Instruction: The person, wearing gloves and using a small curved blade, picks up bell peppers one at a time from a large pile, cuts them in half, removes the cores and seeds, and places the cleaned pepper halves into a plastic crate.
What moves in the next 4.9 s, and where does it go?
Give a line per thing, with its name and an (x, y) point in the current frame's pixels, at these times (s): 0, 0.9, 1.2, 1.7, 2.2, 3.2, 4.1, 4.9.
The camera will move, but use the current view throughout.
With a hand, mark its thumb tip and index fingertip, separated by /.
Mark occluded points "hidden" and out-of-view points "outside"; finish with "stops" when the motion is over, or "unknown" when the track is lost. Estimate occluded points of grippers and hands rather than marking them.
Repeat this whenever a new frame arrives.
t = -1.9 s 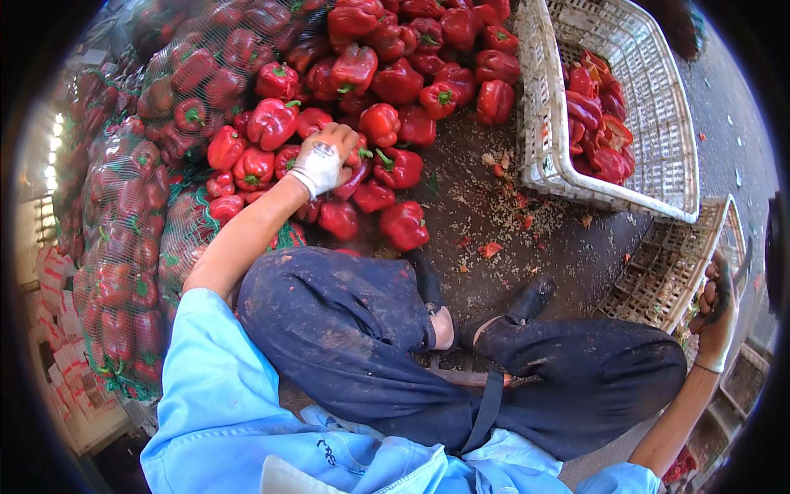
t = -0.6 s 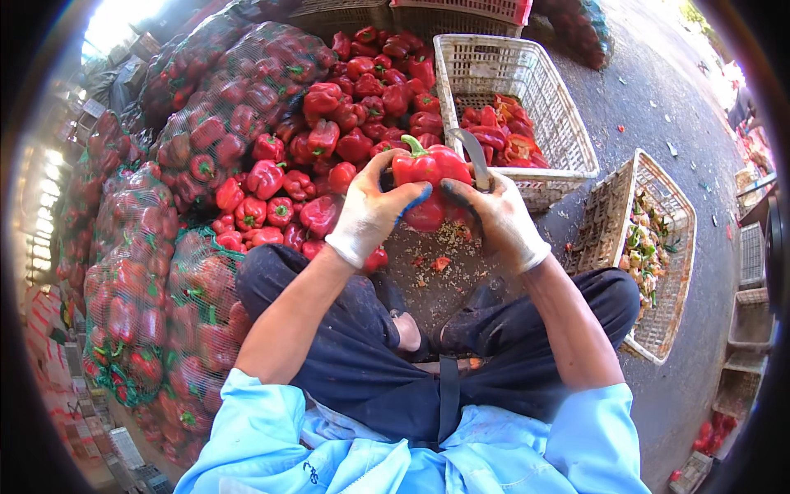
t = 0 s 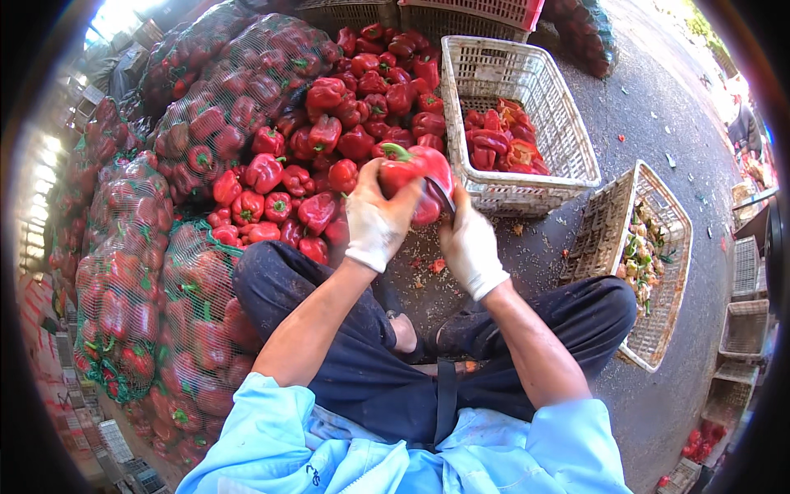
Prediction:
small curved knife: (442, 198) (501, 164) (512, 165) (527, 122) (465, 184) (673, 209) (638, 201) (505, 215)
red bell pepper: (415, 179) (441, 203) (436, 209) (435, 204) (446, 229) (503, 115) hidden hidden
red bell pepper: (369, 253) (369, 253) (369, 253) (369, 253) (369, 253) (369, 253) (358, 244) (452, 222)
left hand: (414, 179)/(390, 160) (420, 192)/(435, 185) (408, 194)/(439, 198) (440, 216)/(427, 171) (446, 248)/(445, 203) (458, 100)/(433, 73) (374, 263)/(369, 237) (451, 218)/(434, 201)
right hand: (448, 223)/(453, 185) (480, 183)/(468, 181) (490, 194)/(481, 182) (516, 138)/(515, 142) (453, 205)/(448, 222) (661, 214)/(651, 204) (621, 211)/(612, 208) (501, 246)/(504, 213)

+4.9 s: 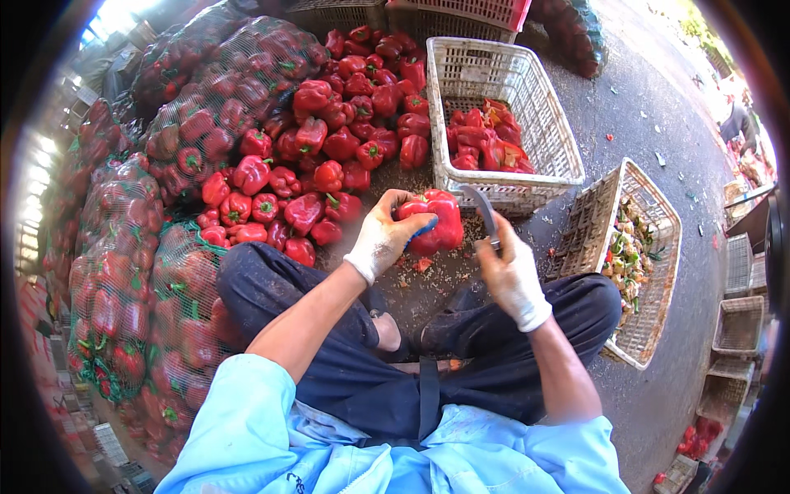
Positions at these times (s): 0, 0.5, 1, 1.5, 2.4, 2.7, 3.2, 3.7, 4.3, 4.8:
small curved knife: (485, 214) (441, 217) (434, 224) (470, 212) (475, 179) (488, 184) (563, 128) (503, 161) (452, 206) (438, 207)
red bell pepper: (432, 221) (405, 217) (394, 203) (384, 202) (420, 237) (423, 239) (386, 231) (408, 226) (434, 241) (420, 246)
left hand: (432, 217)/(416, 201) (417, 215)/(390, 201) (393, 190)/(376, 189) (375, 187)/(371, 191) (416, 237)/(407, 219) (408, 241)/(408, 216) (386, 240)/(387, 204) (425, 247)/(409, 200) (443, 273)/(432, 207) (418, 215)/(427, 217)
right hand: (482, 244)/(484, 211) (445, 248)/(454, 208) (430, 246)/(440, 206) (449, 246)/(456, 228) (459, 214)/(457, 200) (471, 210)/(471, 210) (545, 150)/(542, 147) (495, 186)/(490, 184) (439, 240)/(436, 234) (423, 255)/(426, 245)

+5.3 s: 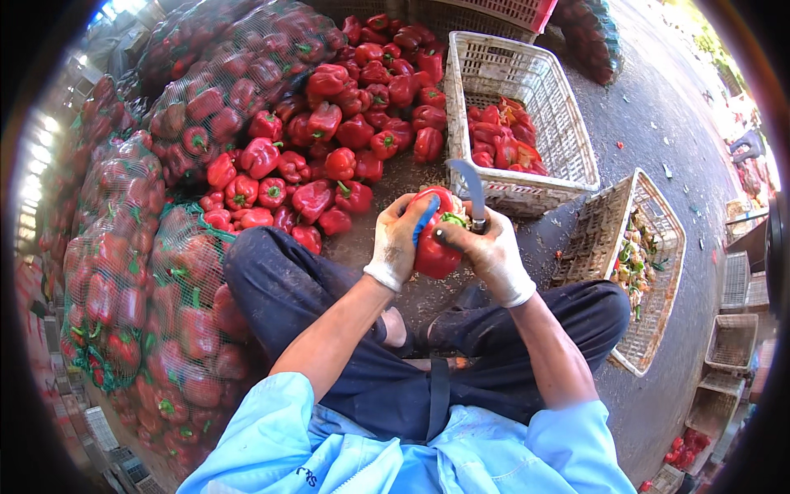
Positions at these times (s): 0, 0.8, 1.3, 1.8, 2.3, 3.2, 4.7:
small curved knife: (474, 188) (612, 205) (669, 229) (663, 226) (549, 195) (498, 174) (464, 177)
red bell pepper: (437, 235) (482, 125) hidden hidden hidden hidden hidden
red bell pepper: (339, 164) (339, 164) (342, 160) (336, 164) (418, 136) (446, 204) (425, 199)
left hand: (426, 195)/(434, 199) (438, 80)/(456, 92) (357, 165)/(330, 147) (348, 166)/(325, 158) (419, 159)/(403, 117) (448, 217)/(433, 180) (420, 194)/(410, 180)
right hand: (442, 224)/(444, 207) (597, 202)/(578, 193) (649, 243)/(656, 234) (637, 243)/(638, 236) (547, 182)/(531, 187) (467, 208)/(469, 185) (450, 203)/(448, 190)

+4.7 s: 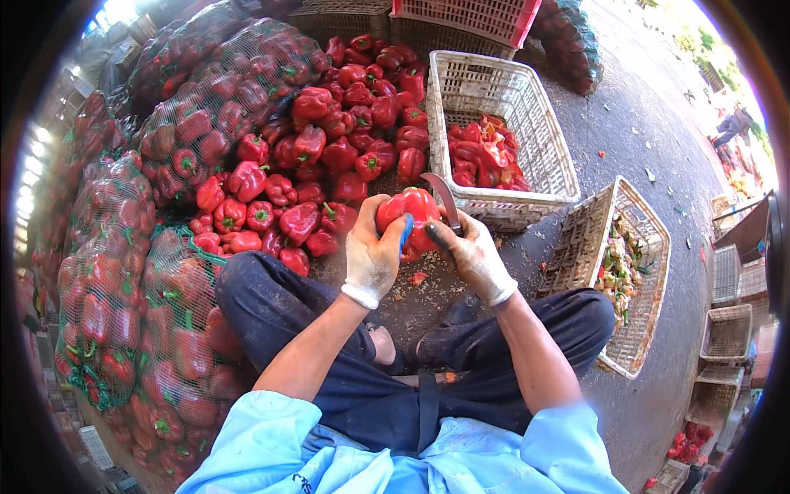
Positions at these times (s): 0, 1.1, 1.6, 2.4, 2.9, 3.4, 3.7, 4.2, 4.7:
small curved knife: (446, 198) (508, 181) (461, 198) (520, 184) (663, 228) (630, 223) (602, 221) (523, 174) (479, 182)
red bell pepper: (409, 220) (409, 223) (441, 244) (409, 227) (467, 124) hidden hidden hidden hidden
red bell pepper: (338, 219) (338, 219) (338, 219) (338, 219) (338, 219) (338, 219) (346, 215) (376, 170) (442, 197)
left hand: (403, 216)/(393, 203) (397, 221)/(398, 196) (429, 262)/(438, 227) (391, 213)/(390, 188) (360, 140)/(350, 124) (345, 235)/(333, 205) (344, 230)/(339, 204) (356, 188)/(367, 145) (426, 204)/(421, 136)
right hand: (432, 224)/(431, 211) (476, 199)/(471, 202) (454, 229)/(456, 254) (514, 199)/(482, 230) (650, 234)/(649, 228) (608, 240)/(604, 239) (587, 241)/(584, 241) (513, 190)/(496, 197) (464, 199)/(448, 222)

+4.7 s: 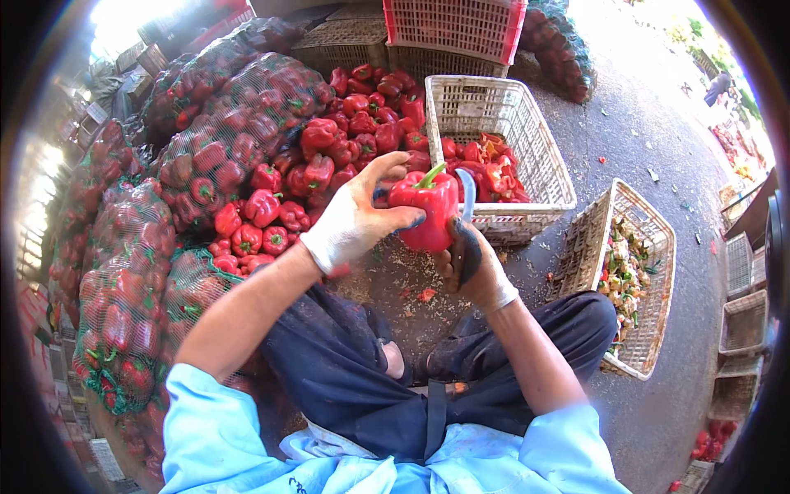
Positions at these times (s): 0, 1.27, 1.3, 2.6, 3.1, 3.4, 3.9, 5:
small curved knife: (468, 195) (460, 242) (464, 229) (491, 191) (481, 191) (476, 156) (529, 136) (436, 227)
red bell pepper: (425, 209) (378, 207) (383, 210) (427, 241) (420, 240) (414, 235) (412, 241) (428, 260)
left hand: (417, 218)/(410, 158) (370, 201)/(356, 192) (374, 206)/(360, 196) (414, 248)/(408, 207) (382, 231)/(398, 199) (410, 240)/(401, 201) (424, 257)/(393, 202) (418, 233)/(430, 240)
right hand: (454, 213)/(442, 235) (448, 263)/(449, 255) (447, 255)/(448, 244) (464, 216)/(457, 209) (463, 220)/(463, 220) (457, 199)/(452, 184) (513, 148)/(515, 156) (427, 261)/(425, 258)

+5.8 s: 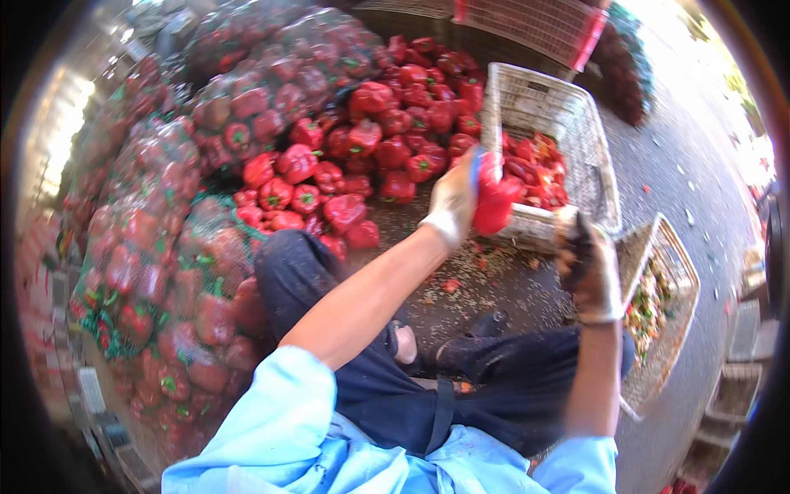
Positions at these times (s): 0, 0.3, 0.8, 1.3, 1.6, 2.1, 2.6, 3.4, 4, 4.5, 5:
small curved knife: (595, 204) (682, 276) (675, 318) (628, 235) (501, 183) (465, 187) (462, 220) (453, 254) (505, 203) (552, 194) (598, 202)
red bell pepper: (491, 195) (517, 153) hidden hidden hidden hidden hidden hidden hidden hidden hidden
red bell pepper: (296, 163) (296, 163) (301, 168) (309, 166) (358, 151) (441, 186) (452, 210) (433, 186) (464, 246) (468, 234) (400, 161)
left hand: (476, 157)/(492, 165) (400, 120)/(387, 100) (307, 161)/(301, 150) (308, 166)/(308, 150) (350, 147)/(344, 134) (433, 182)/(425, 153) (443, 202)/(432, 184) (415, 171)/(408, 171) (459, 227)/(458, 211) (441, 209)/(452, 194) (370, 171)/(389, 150)
right hand: (585, 220)/(568, 224) (657, 296)/(658, 278) (663, 325)/(664, 320) (600, 257)/(601, 241) (488, 212)/(490, 189) (454, 216)/(470, 185) (456, 240)/(469, 217) (448, 277)/(453, 269) (474, 237)/(477, 212) (516, 236)/(512, 212) (545, 217)/(552, 185)

